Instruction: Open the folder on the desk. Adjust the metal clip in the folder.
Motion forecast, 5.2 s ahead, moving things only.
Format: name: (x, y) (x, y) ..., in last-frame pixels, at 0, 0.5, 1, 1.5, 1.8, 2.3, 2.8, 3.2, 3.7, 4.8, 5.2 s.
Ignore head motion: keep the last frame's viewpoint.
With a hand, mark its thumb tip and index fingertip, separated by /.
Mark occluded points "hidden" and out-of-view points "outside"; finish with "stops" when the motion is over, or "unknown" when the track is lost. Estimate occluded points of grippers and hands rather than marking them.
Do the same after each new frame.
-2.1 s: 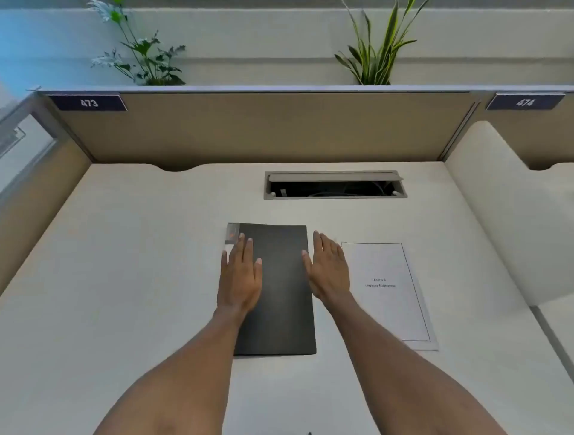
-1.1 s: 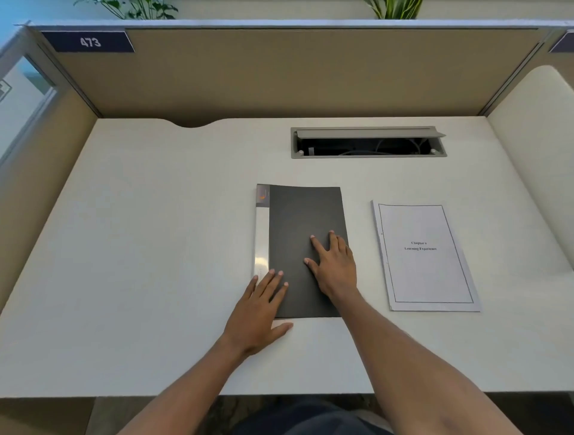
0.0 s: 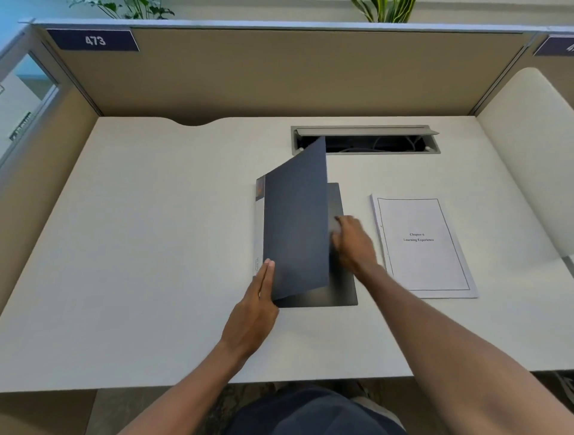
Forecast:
dark grey clip folder: (299, 235) (275, 239) (251, 240) (253, 244) stops
left hand: (271, 304)/(269, 266) (234, 275)/(214, 250) (166, 281)/(137, 259) (199, 277)/(178, 260) (249, 265)/(236, 237) (279, 267)/(252, 230) stops
right hand: (336, 232)/(338, 219) (278, 279)/(285, 239) (279, 278)/(286, 239) (279, 278)/(287, 239) (279, 277)/(287, 238) (284, 267)/(289, 239) (262, 249)/(290, 222) (262, 248)/(290, 222) (262, 247)/(289, 223) (273, 208)/(264, 209) (272, 210)/(265, 211)

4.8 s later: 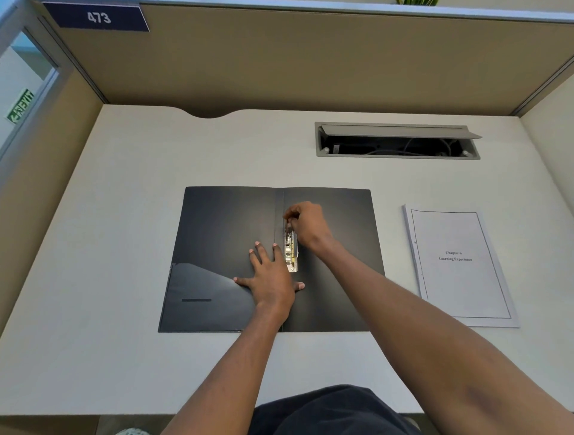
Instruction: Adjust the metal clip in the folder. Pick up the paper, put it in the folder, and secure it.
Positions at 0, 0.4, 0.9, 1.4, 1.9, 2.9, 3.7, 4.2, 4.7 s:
left hand: (303, 284)/(274, 243) (303, 285)/(274, 243) (305, 286)/(276, 245) (318, 272)/(310, 248) (427, 271)/(406, 253) (438, 269)/(418, 266) (425, 275)/(421, 270) (425, 273)/(419, 268) (416, 268)/(412, 262)
right hand: (299, 221)/(288, 220) (296, 220)/(288, 220) (308, 219)/(302, 212) (378, 237)/(377, 225) (477, 255)/(481, 243) (488, 276)/(498, 268) (488, 280)/(496, 269) (498, 267)/(507, 262) (505, 267)/(499, 269)

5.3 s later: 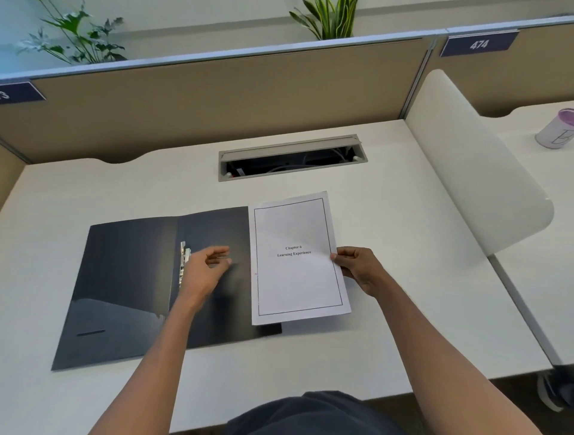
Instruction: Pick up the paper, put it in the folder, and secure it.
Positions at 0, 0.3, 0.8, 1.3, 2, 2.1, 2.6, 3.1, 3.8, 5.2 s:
white printed paper sheets: (296, 257) (270, 263) (236, 268) (226, 270) (227, 273) (228, 273) (230, 274) (227, 272) (226, 272) (231, 271)
left hand: (231, 261)/(228, 249) (188, 285)/(167, 244) (182, 304)/(166, 261) (180, 307)/(169, 266) (162, 270)/(164, 248) (163, 256)/(168, 239) (188, 226)/(196, 223) (191, 225)/(196, 220) (212, 224)/(220, 218) (213, 225)/(219, 218)
right hand: (331, 258)/(329, 258) (304, 263)/(303, 264) (268, 267)/(269, 267) (257, 268)/(260, 269) (259, 266)/(267, 267) (259, 266)/(267, 266) (265, 267)/(268, 260) (263, 267)/(266, 260) (226, 337)/(224, 334) (255, 267)/(266, 259)

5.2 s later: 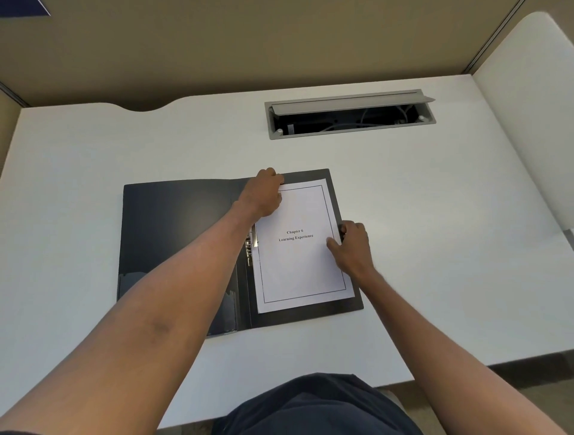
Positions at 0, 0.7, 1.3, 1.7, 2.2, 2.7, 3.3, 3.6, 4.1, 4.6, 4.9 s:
left hand: (274, 192)/(278, 183) (268, 184)/(268, 177) (241, 206)/(240, 210) (237, 212)/(236, 217) (244, 238)/(245, 240) (251, 259)/(242, 260) (254, 259)/(242, 265) (254, 258)/(243, 266) (252, 263)/(241, 269) (250, 262)/(241, 267) (244, 254)/(241, 262)
right hand: (330, 240)/(338, 231) (318, 253)/(329, 229) (318, 251)/(330, 226) (318, 251)/(331, 225) (317, 251)/(331, 226) (318, 251)/(331, 226) (318, 251)/(331, 227) (318, 251)/(331, 227) (317, 252)/(331, 226) (318, 255)/(330, 232) (292, 253)/(305, 223)

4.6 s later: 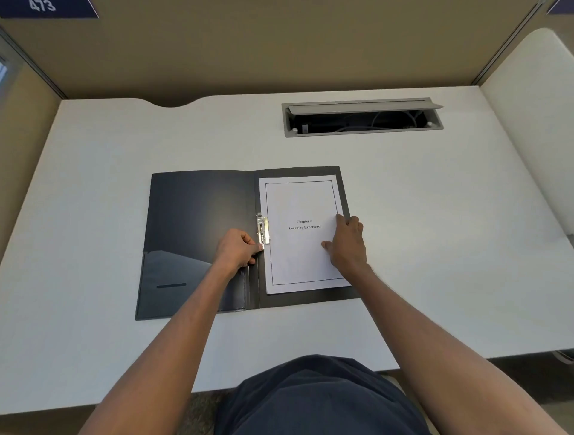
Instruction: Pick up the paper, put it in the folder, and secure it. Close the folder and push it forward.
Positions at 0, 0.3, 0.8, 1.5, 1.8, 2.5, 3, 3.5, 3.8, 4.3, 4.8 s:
dark grey clip folder: (248, 239) (251, 238) (251, 238) (281, 239) (309, 238) (346, 235) (339, 235) (342, 238) (341, 236) (343, 235) (297, 221)
left hand: (262, 246)/(254, 251) (257, 238)/(253, 246) (195, 216)/(176, 205) (189, 186)/(184, 187) (254, 147)/(261, 164) (357, 250)/(349, 215) (354, 249)/(345, 220) (313, 242)/(288, 224) (308, 236)/(300, 243) (305, 244)/(294, 226) (253, 232)/(245, 216)
right hand: (326, 243)/(338, 223) (302, 239)/(316, 212) (280, 260)/(294, 230) (310, 264)/(322, 235) (303, 215)/(312, 195) (384, 233)/(394, 213) (362, 252)/(378, 228) (360, 254)/(376, 227) (360, 254)/(375, 227) (371, 241)/(383, 221) (330, 220)/(339, 198)

